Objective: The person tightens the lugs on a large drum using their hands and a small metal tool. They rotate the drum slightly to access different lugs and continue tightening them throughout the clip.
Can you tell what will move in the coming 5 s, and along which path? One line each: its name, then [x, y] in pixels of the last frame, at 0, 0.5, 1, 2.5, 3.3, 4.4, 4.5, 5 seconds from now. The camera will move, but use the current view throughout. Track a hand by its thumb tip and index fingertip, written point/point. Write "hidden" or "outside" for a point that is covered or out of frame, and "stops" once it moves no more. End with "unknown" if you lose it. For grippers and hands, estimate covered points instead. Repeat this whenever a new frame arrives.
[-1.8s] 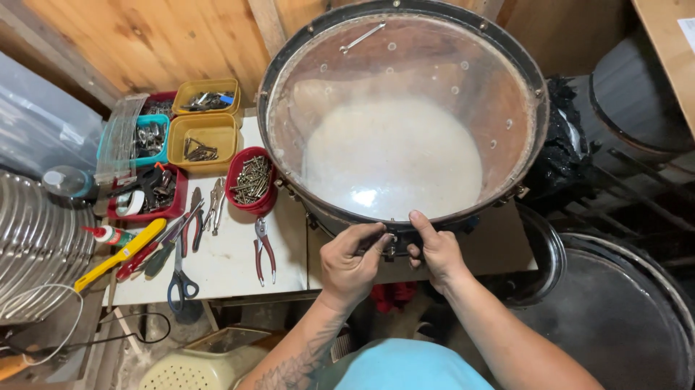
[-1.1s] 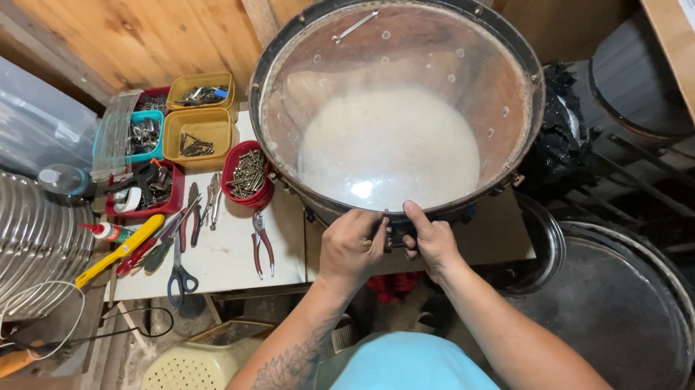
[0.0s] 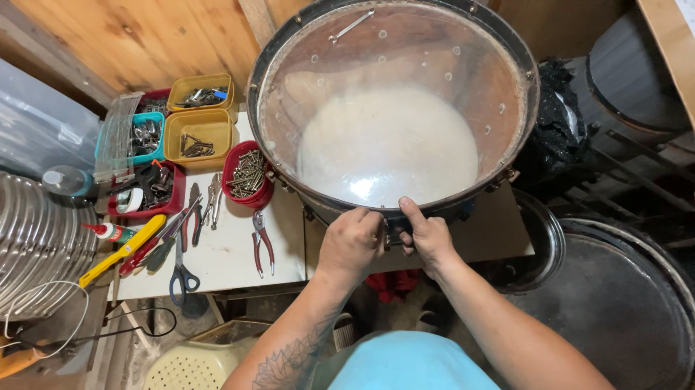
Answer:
left hand: [377, 226]/[373, 231] [380, 225]/[377, 226] [378, 229]/[377, 229] [375, 242]/[373, 245] [378, 242]/[374, 233] [377, 242]/[373, 241] stops

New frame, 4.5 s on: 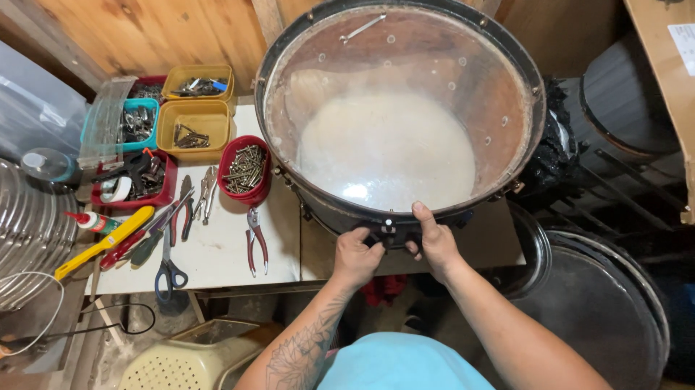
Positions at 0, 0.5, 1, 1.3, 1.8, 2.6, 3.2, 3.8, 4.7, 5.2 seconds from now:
left hand: [382, 245]/[377, 243] [383, 244]/[377, 245] [370, 237]/[373, 220] [345, 208]/[352, 206] [356, 217]/[350, 206] [358, 215]/[351, 207] [354, 208]/[350, 206] stops
right hand: [414, 201]/[409, 245] [412, 203]/[409, 241] [413, 203]/[410, 242] [413, 203]/[408, 244] [412, 205]/[407, 245] [391, 245]/[403, 250] [392, 240]/[403, 250] [391, 246]/[401, 249] [391, 243]/[400, 248] [386, 239]/[400, 248]

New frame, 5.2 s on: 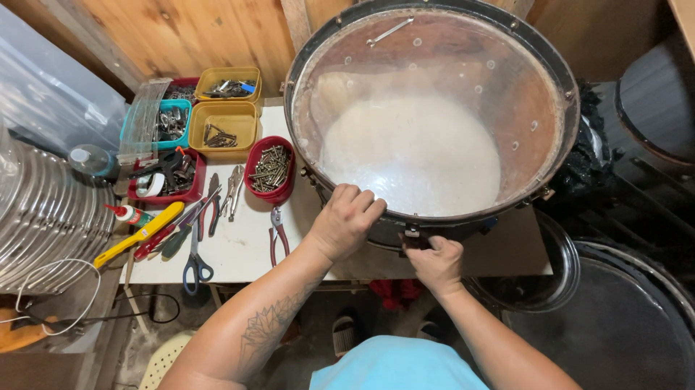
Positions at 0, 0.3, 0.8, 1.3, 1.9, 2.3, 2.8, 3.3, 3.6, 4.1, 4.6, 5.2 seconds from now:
right hand: [409, 242]/[423, 251] [412, 243]/[425, 254] [405, 240]/[426, 258] [413, 239]/[422, 251] [420, 250]/[425, 256] [418, 246]/[424, 253] [419, 246]/[421, 250] [422, 249]/[424, 252] [421, 248]/[423, 253] [417, 246]/[429, 258] [416, 241]/[421, 248] [405, 256]/[418, 266]

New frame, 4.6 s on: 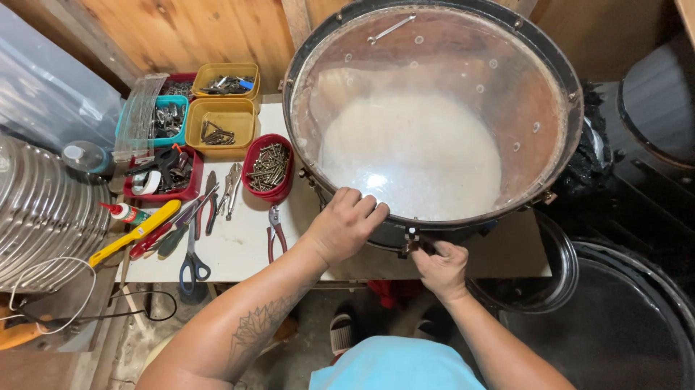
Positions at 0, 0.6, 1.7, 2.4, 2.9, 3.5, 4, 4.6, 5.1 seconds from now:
right hand: [415, 243]/[419, 250] [404, 258]/[416, 268] [413, 250]/[433, 262] [413, 245]/[423, 257] [413, 254]/[426, 259] [411, 244]/[420, 254] [410, 244]/[417, 247] stops

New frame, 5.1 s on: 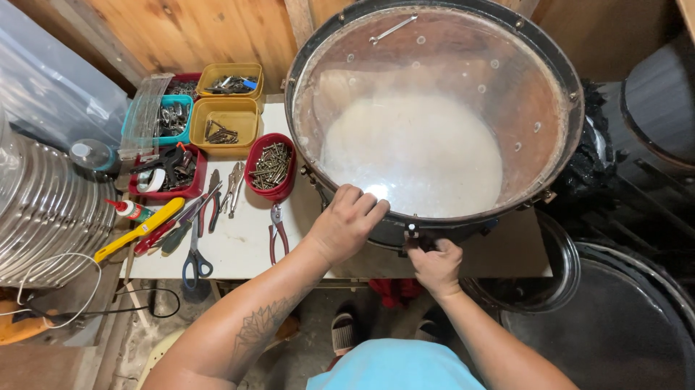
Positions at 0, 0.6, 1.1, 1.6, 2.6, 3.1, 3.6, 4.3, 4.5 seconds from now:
left hand: [377, 211]/[383, 206] [381, 216]/[381, 207] [379, 217]/[381, 211] [380, 218]/[382, 211] [379, 217]/[383, 211] [381, 216]/[385, 211] [384, 218]/[391, 208] [403, 259]/[399, 267] [402, 257]/[399, 262]
right hand: [411, 244]/[418, 246] [413, 248]/[419, 251] [419, 255]/[432, 257] [413, 248]/[428, 256] [434, 255]/[441, 251] [436, 238]/[436, 213] [435, 234]/[438, 219] stops

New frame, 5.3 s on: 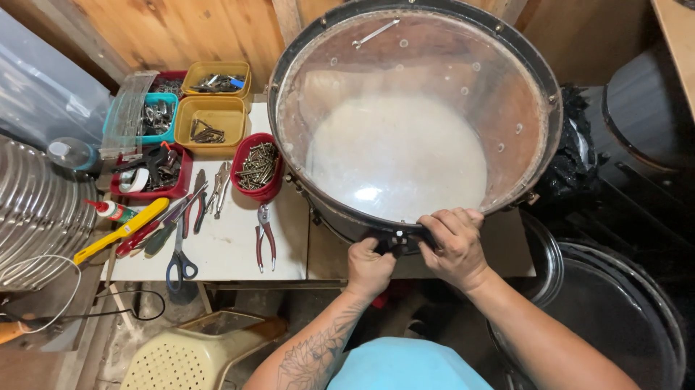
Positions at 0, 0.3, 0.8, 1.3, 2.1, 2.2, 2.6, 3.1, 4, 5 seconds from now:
left hand: [384, 254]/[385, 251] [402, 248]/[387, 245] [397, 248]/[387, 257] [398, 251]/[393, 256] [399, 253]/[386, 258] [398, 252]/[386, 257] [403, 250]/[389, 255] [397, 253]/[383, 253] [399, 248]/[389, 257] [351, 193]/[345, 224]

